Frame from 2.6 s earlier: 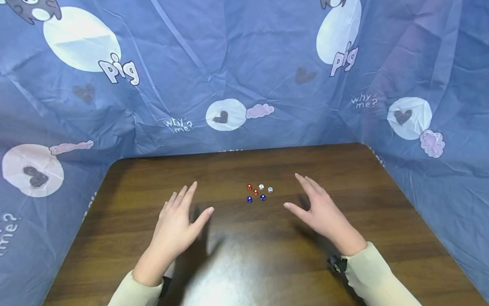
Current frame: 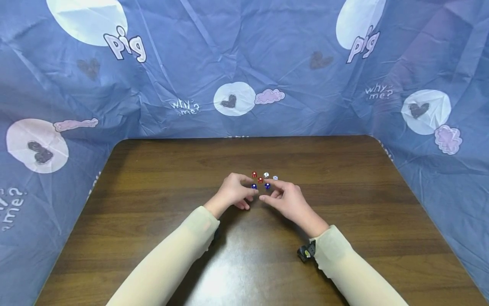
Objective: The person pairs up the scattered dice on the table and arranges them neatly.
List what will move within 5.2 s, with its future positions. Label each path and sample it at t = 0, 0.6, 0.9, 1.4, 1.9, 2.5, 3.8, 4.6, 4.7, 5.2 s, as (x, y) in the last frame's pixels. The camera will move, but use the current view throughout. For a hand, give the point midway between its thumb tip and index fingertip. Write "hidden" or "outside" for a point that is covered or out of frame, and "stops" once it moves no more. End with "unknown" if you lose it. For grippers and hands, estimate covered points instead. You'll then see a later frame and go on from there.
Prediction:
blue die: (254, 186) (254, 186) (255, 186) (255, 186) (258, 195) (259, 207) stops
left hand: (253, 185) (253, 186) (253, 188) (253, 188) (256, 196) (256, 207) stops
right hand: (259, 187) (260, 188) (261, 188) (261, 191) (260, 193) (256, 203) (253, 206) (253, 207) (253, 207) (261, 198)

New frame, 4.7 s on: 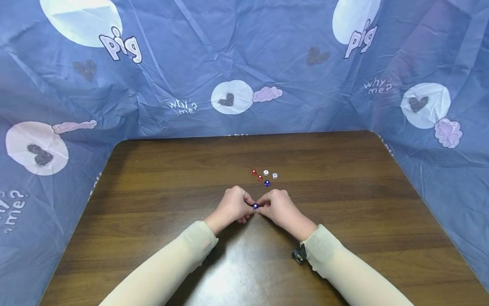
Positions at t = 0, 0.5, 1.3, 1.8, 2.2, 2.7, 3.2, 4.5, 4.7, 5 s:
blue die: (267, 183) (267, 183) (267, 183) (267, 182) (267, 183) (266, 190) (261, 205) stops
right hand: (253, 205) (261, 196) (262, 183) (261, 182) (262, 183) (262, 190) (257, 204) stops

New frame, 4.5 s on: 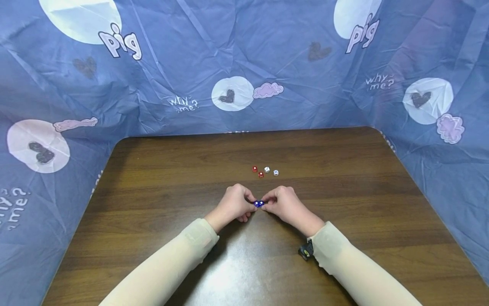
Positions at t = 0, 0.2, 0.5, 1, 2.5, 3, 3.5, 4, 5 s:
left hand: (254, 205) (254, 205) (254, 205) (254, 205) (250, 167) (253, 170) (254, 170) (254, 171) (251, 175)

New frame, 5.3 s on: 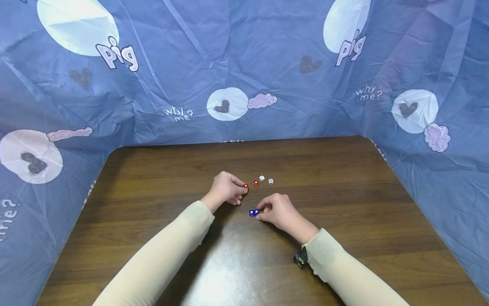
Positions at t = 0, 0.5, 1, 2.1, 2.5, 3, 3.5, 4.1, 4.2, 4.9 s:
red die: (246, 186) (249, 195) (251, 201) stops
left hand: (245, 188) (247, 197) (249, 201) stops
right hand: (253, 211) (253, 211) (253, 211) (257, 210) (261, 202) (255, 186) (253, 183) stops

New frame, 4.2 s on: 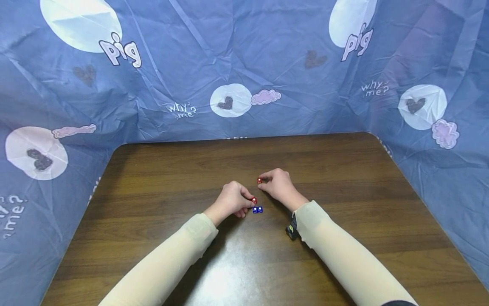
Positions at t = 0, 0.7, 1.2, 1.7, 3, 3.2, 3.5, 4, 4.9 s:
red die: (259, 180) (259, 180) (262, 184) (261, 196) (259, 201) stops
left hand: (252, 202) (252, 201) (252, 202) (252, 201) (253, 201) (253, 201) (253, 201) (251, 200) (257, 173)
right hand: (255, 180) (255, 180) (257, 183) (258, 195) (256, 199) stops

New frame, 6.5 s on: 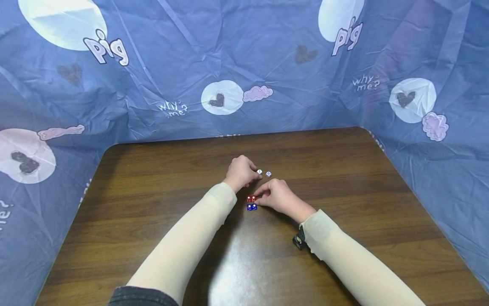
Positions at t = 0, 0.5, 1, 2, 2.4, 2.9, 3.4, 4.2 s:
white die: (260, 172) (260, 172) (258, 172) (248, 185) (248, 188) stops
left hand: (257, 173) (257, 173) (256, 174) (247, 187) (247, 190) stops
right hand: (251, 197) (252, 198) (251, 198) (251, 198) (251, 197) (251, 198) (253, 197) (265, 178)

